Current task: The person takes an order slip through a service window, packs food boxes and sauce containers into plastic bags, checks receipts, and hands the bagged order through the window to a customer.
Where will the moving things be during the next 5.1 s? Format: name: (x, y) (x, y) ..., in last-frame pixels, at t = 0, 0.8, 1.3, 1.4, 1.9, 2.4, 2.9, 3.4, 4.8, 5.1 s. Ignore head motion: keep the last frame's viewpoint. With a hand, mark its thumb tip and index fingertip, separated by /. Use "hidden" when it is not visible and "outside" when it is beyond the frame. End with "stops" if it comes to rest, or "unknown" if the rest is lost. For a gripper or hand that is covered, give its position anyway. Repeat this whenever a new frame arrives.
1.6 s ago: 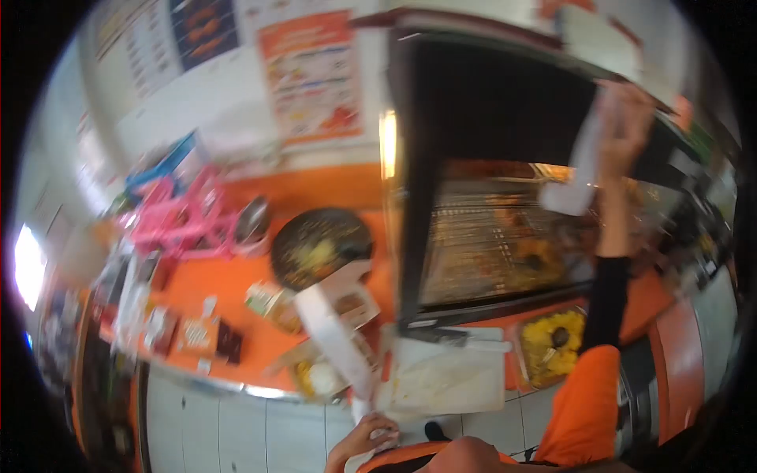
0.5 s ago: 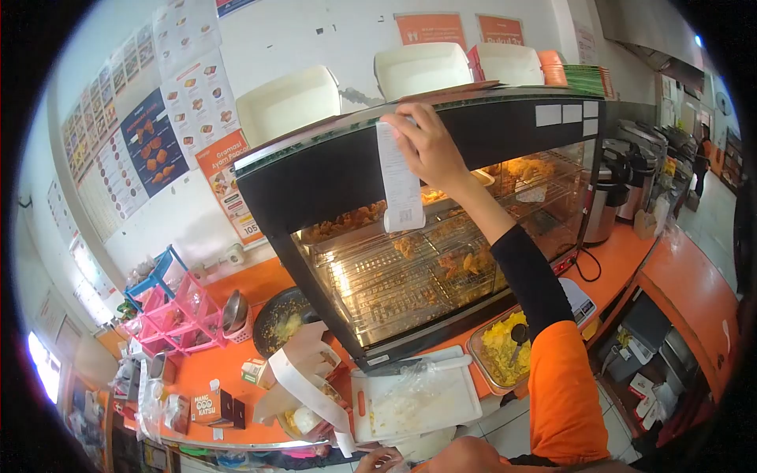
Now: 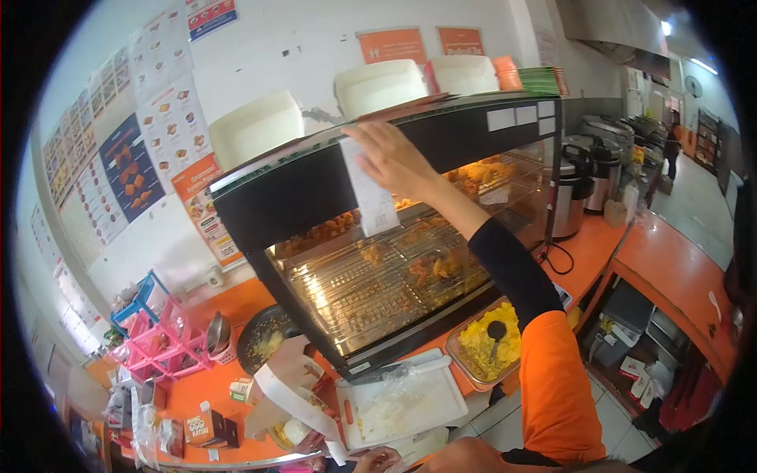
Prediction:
small clear plastic bag: (418, 448) (464, 409) (496, 402) (499, 398) (480, 406) (444, 418) outside outside outside outside
left hand: (397, 455)/(393, 452) (456, 397)/(454, 393) (483, 393)/(488, 385) (488, 393)/(484, 376) (465, 404)/(461, 401) (433, 416)/(425, 415) outside outside outside outside
right hand: (359, 157)/(348, 129) (475, 394)/(476, 386) (502, 377)/(503, 377) (503, 377)/(504, 373) (494, 392)/(487, 376) (460, 412)/(447, 402) outside outside outside outside

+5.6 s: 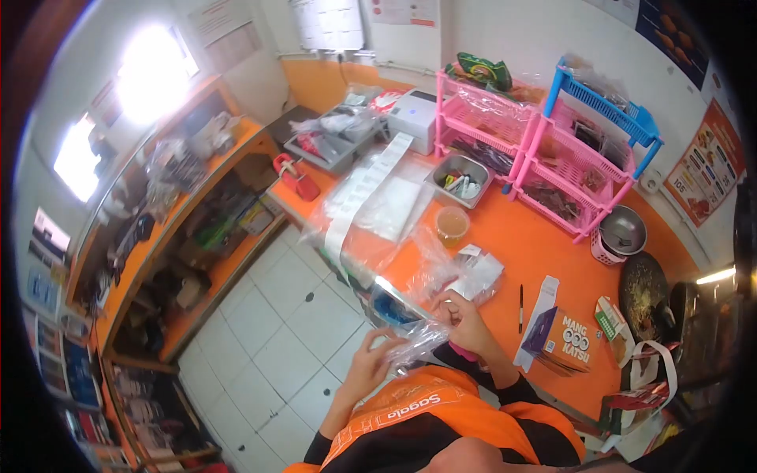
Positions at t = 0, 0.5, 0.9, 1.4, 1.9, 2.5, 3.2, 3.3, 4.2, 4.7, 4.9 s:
small clear plastic bag: (414, 343) (402, 281) (387, 250) (383, 258) (387, 251) (393, 242) (383, 228) (383, 226) (383, 231) (378, 224) (389, 231)
lidded plastic cup of amber drink: (451, 225) (451, 225) (447, 223) (398, 243) (392, 256) (399, 246) (386, 240) (386, 239) (385, 247) stops
left hand: (392, 356)/(397, 343) (379, 280)/(378, 274) (373, 249)/(375, 243) (382, 240)/(391, 243) (374, 249)/(384, 254) (380, 231)/(380, 232) (389, 244)/(399, 219) (390, 241)/(397, 214) (383, 220)/(383, 216) (378, 231)/(382, 225) (373, 236)/(382, 226)
right hand: (429, 322)/(437, 309) (431, 260)/(437, 236) (439, 235)/(445, 203) (398, 227)/(412, 202) (378, 252)/(389, 219) (417, 251)/(414, 253) (390, 210)/(396, 208) (386, 208)/(390, 204) (394, 221)/(397, 216) (367, 212)/(371, 204) (384, 221)/(384, 215)

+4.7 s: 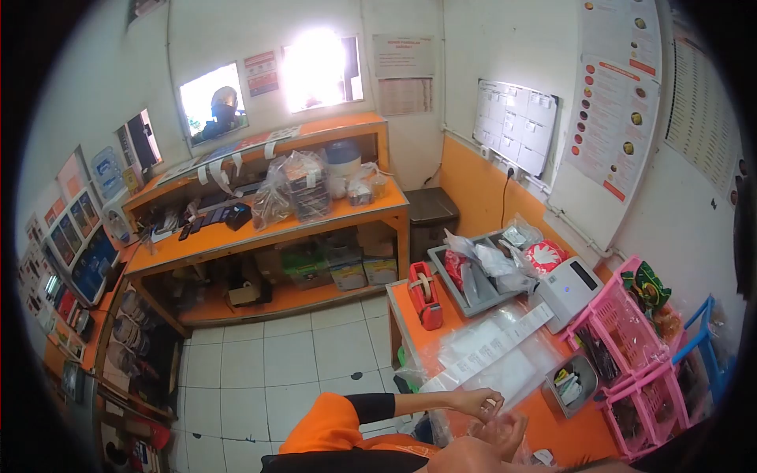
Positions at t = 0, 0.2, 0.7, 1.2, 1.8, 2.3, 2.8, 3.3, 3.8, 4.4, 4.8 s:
small clear plastic bag: (497, 423) (499, 428) (487, 426) (488, 428) (489, 428) (486, 434) (488, 435) (484, 434) (490, 432) (494, 427) (488, 426)
left hand: (488, 420)/(495, 418) (483, 426)/(497, 422) (492, 416)/(497, 410) (482, 420)/(485, 416) (480, 423)/(487, 417) (457, 429)/(460, 425) (473, 426)/(474, 420) (469, 411)/(472, 404) (466, 412)/(472, 398) (489, 435)/(500, 421) (480, 432)/(494, 411)
right hand: (500, 419)/(506, 410) (501, 417)/(503, 408) (502, 414)/(494, 411) (497, 417)/(495, 415) (504, 412)/(509, 411) (509, 422)/(516, 424) (503, 424)/(502, 424) (512, 422)/(510, 421) (514, 421)/(518, 415) (567, 386)/(570, 384) (574, 372)/(575, 373)

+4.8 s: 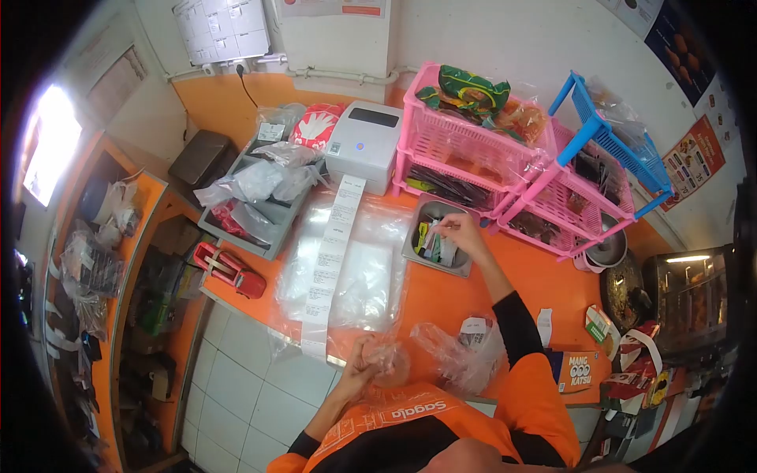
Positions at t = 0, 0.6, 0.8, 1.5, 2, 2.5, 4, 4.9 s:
small clear plastic bag: (384, 361) (384, 364) (397, 365) (406, 389) (480, 443) (551, 424) (548, 387) (528, 385)
lidded plastic cup of amber drink: (388, 364) (385, 367) (397, 366) (400, 385) (466, 433) (540, 419) (539, 386) (523, 385)
clear bag with red-and-white food box and receipt: (471, 354) (471, 354) (471, 354) (471, 354) (471, 354) (468, 350) (504, 376) (500, 378)
thin wrapped drinking straw: (433, 236) (397, 343) (406, 355) (453, 407) (501, 454) (554, 428) hidden hidden
left hand: (383, 371)/(377, 342) (386, 354)/(382, 337) (385, 352)/(381, 340) (397, 378)/(413, 376) (453, 369)/(460, 346) (420, 331)/(418, 324) (472, 391)/(473, 373) (496, 375)/(505, 367)
right hand: (434, 233)/(436, 231) (398, 358)/(399, 331) (415, 365)/(413, 344) (419, 379)/(418, 364) (523, 460)/(518, 456) (578, 433)/(574, 430) (557, 384)/(555, 383) (523, 387)/(521, 382)

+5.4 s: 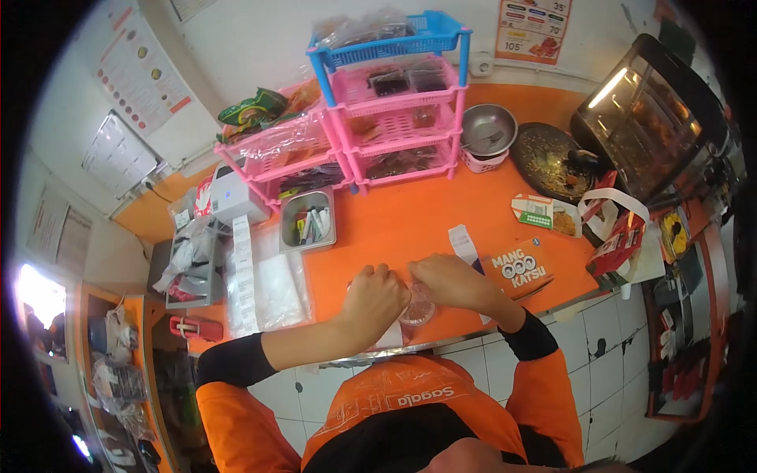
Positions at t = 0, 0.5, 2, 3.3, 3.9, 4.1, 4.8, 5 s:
small clear plastic bag: (415, 306) (419, 307) (412, 317) hidden (412, 309) (420, 305) (252, 396) (234, 405)
lidded plastic cup of amber drink: (415, 309) (419, 308) (412, 318) hidden (413, 311) (421, 307) (253, 397) (236, 405)
clear bag with red-and-white food box and receipt: (386, 319) (385, 320) (382, 318) (391, 306) (379, 310) (383, 314) (247, 418) (235, 430)
left hand: (379, 300)/(381, 298) (400, 292)/(410, 291) (406, 292)/(392, 268) (421, 306)/(419, 298) (391, 327)/(379, 295) (370, 335)/(368, 308) (219, 455)/(215, 457) (209, 452)/(197, 451)
right hand: (420, 288)/(418, 281) (418, 286)/(421, 276) (408, 299)/(406, 298) (439, 288)/(442, 286) (420, 317)/(413, 290) (412, 314)/(403, 296) (238, 419)/(218, 415) (220, 423)/(207, 422)

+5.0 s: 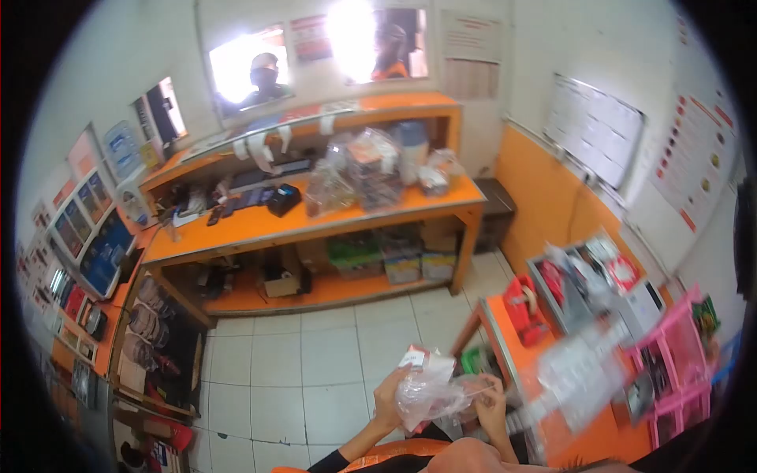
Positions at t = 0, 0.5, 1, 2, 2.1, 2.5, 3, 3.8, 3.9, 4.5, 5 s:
small clear plastic bag: (473, 391) (376, 275) (296, 230) (280, 211) (282, 193) stops
lidded plastic cup of amber drink: (473, 394) (376, 276) (296, 231) (280, 210) (282, 193) stops
clear bag with red-and-white food box and receipt: (423, 387) (340, 306) (271, 250) (261, 229) (266, 202) stops
left hand: (422, 392)/(412, 371) (326, 270)/(318, 261) (256, 212)/(253, 208) (260, 206)/(249, 201) (265, 191)/(251, 190) (362, 139)/(358, 132) (377, 143)/(387, 142) (361, 156)/(371, 154) (359, 160)/(369, 157) (366, 153)/(370, 153) (365, 149)/(371, 149)
right hand: (473, 400)/(469, 384) (367, 255)/(361, 250) (284, 206)/(281, 204) (278, 180)/(280, 168) (285, 158)/(284, 150) (375, 89)/(356, 86) (420, 105)/(406, 99) (403, 166)/(405, 159) (403, 167)/(405, 159) (408, 171)/(405, 166) (413, 153)/(412, 149)

